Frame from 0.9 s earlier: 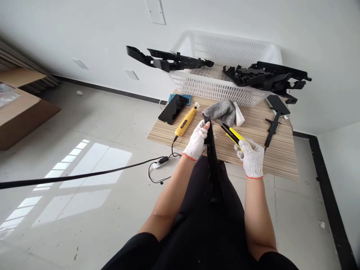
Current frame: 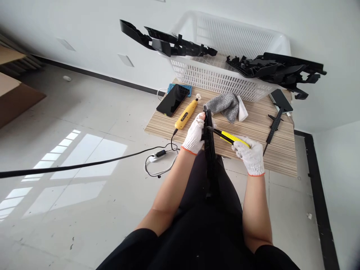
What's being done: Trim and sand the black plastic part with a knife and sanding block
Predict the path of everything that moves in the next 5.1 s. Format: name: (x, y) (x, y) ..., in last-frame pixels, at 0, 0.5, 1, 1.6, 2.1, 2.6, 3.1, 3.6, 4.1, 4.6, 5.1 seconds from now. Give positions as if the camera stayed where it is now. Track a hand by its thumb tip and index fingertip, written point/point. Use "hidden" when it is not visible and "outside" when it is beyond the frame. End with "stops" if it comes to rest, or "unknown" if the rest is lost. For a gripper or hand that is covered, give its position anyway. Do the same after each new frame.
long black plastic part: (210, 150) (209, 151) (209, 151) (209, 147) (209, 141) (210, 144) (210, 142) (209, 141) (209, 140) (209, 141) (208, 145)
yellow utility knife: (231, 138) (230, 140) (233, 134) (241, 131) (240, 136) (242, 132) (235, 137) (233, 133) stops
left hand: (203, 110)/(207, 116) (203, 111)/(206, 115) (214, 119)/(216, 115) (220, 124)/(216, 119) (216, 120)/(213, 119) (216, 122)/(214, 118) (211, 116)/(215, 109) (211, 116)/(215, 110) (208, 114)/(217, 110) (209, 116)/(217, 111) (209, 118)/(217, 115)
right hand: (233, 140)/(232, 137) (231, 143)/(231, 139) (233, 138)/(233, 136) (244, 136)/(244, 138) (241, 141)/(243, 139) (242, 137)/(243, 138) (237, 141)/(236, 140) (235, 137)/(233, 137) stops

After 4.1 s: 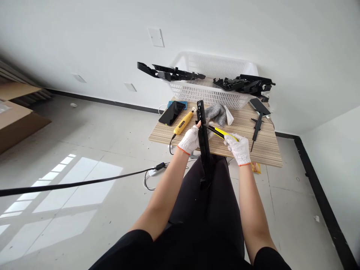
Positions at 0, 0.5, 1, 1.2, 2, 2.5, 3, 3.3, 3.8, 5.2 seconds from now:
long black plastic part: (204, 143) (204, 144) (203, 146) (203, 147) (203, 148) (202, 149) (202, 148) (202, 147) (201, 147) (204, 128)
left hand: (201, 121)/(208, 117) (202, 122)/(208, 118) (202, 123)/(208, 121) (198, 122)/(207, 121) (207, 133)/(210, 124) (204, 127)/(208, 127) (203, 124)/(207, 126) (199, 124)/(205, 126) (201, 127)/(206, 127) (211, 123)/(210, 125)
right hand: (223, 135)/(223, 136) (223, 136)/(222, 137) (225, 134)/(224, 136) (225, 134)/(224, 135) (224, 134)/(223, 135) (224, 136)/(224, 136) (223, 136)/(223, 136) (221, 136)/(221, 136) (221, 137)/(220, 136) (222, 143)/(220, 139)

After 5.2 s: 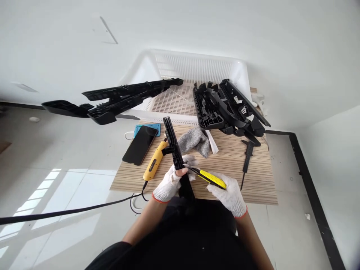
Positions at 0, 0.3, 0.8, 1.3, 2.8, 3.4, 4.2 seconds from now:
long black plastic part: (182, 171) (182, 170) (176, 172) (180, 173) (179, 170) (176, 175) (171, 172)
yellow utility knife: (207, 176) (213, 171) (215, 167) (220, 171) (208, 173) (208, 170) (206, 179)
left hand: (189, 168)/(191, 158) (189, 161)/(189, 153) (178, 155)/(188, 152) (183, 161)/(191, 152) (175, 151)/(186, 149) (184, 175)/(176, 151) (173, 165)/(178, 162)
right hand: (206, 186)/(205, 175) (209, 179)/(210, 171) (210, 178)/(213, 173) (216, 178)/(220, 175) (206, 180)/(209, 171) (205, 177)/(209, 171) (202, 187)/(206, 176)

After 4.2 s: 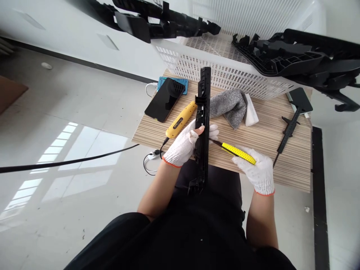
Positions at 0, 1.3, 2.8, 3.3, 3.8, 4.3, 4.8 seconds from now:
long black plastic part: (202, 133) (206, 134) (207, 141) (205, 150) (201, 154) (201, 157) hidden
yellow utility knife: (235, 151) (249, 161) (236, 153) (284, 141) (267, 134) (271, 136) (277, 139)
white and grey sanding block: (251, 111) (251, 111) (251, 111) (251, 111) (251, 111) (264, 127) (230, 151)
left hand: (209, 124)/(208, 124) (214, 139)/(212, 130) (215, 156)/(212, 142) (210, 153)/(212, 138) (210, 169)/(197, 128) (205, 157)/(207, 137) unknown
right hand: (231, 157)/(233, 149) (239, 168)/(237, 158) (231, 157)/(234, 148) (271, 150)/(283, 138) (255, 130)/(266, 121) (263, 132)/(268, 125) (233, 148)/(237, 128)

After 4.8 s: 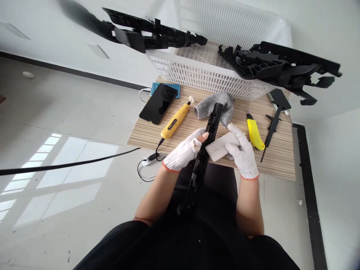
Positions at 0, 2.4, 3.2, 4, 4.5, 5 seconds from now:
white and grey sanding block: (222, 146) (222, 114) (222, 114) (224, 105) (223, 112) (224, 110)
right hand: (225, 144)/(227, 126) (225, 106)/(226, 92) (225, 106)/(224, 93) (229, 102)/(232, 109) (227, 106)/(226, 103) (225, 106)/(231, 111)

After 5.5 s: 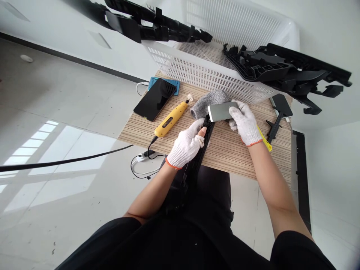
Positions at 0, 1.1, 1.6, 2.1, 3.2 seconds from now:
white and grey sanding block: (223, 112) (221, 120) (220, 121) (222, 119) (221, 117)
right hand: (227, 108)/(230, 104) (224, 112)/(228, 111) (224, 112)/(228, 113) (225, 111)/(232, 116) (227, 115)/(225, 108)

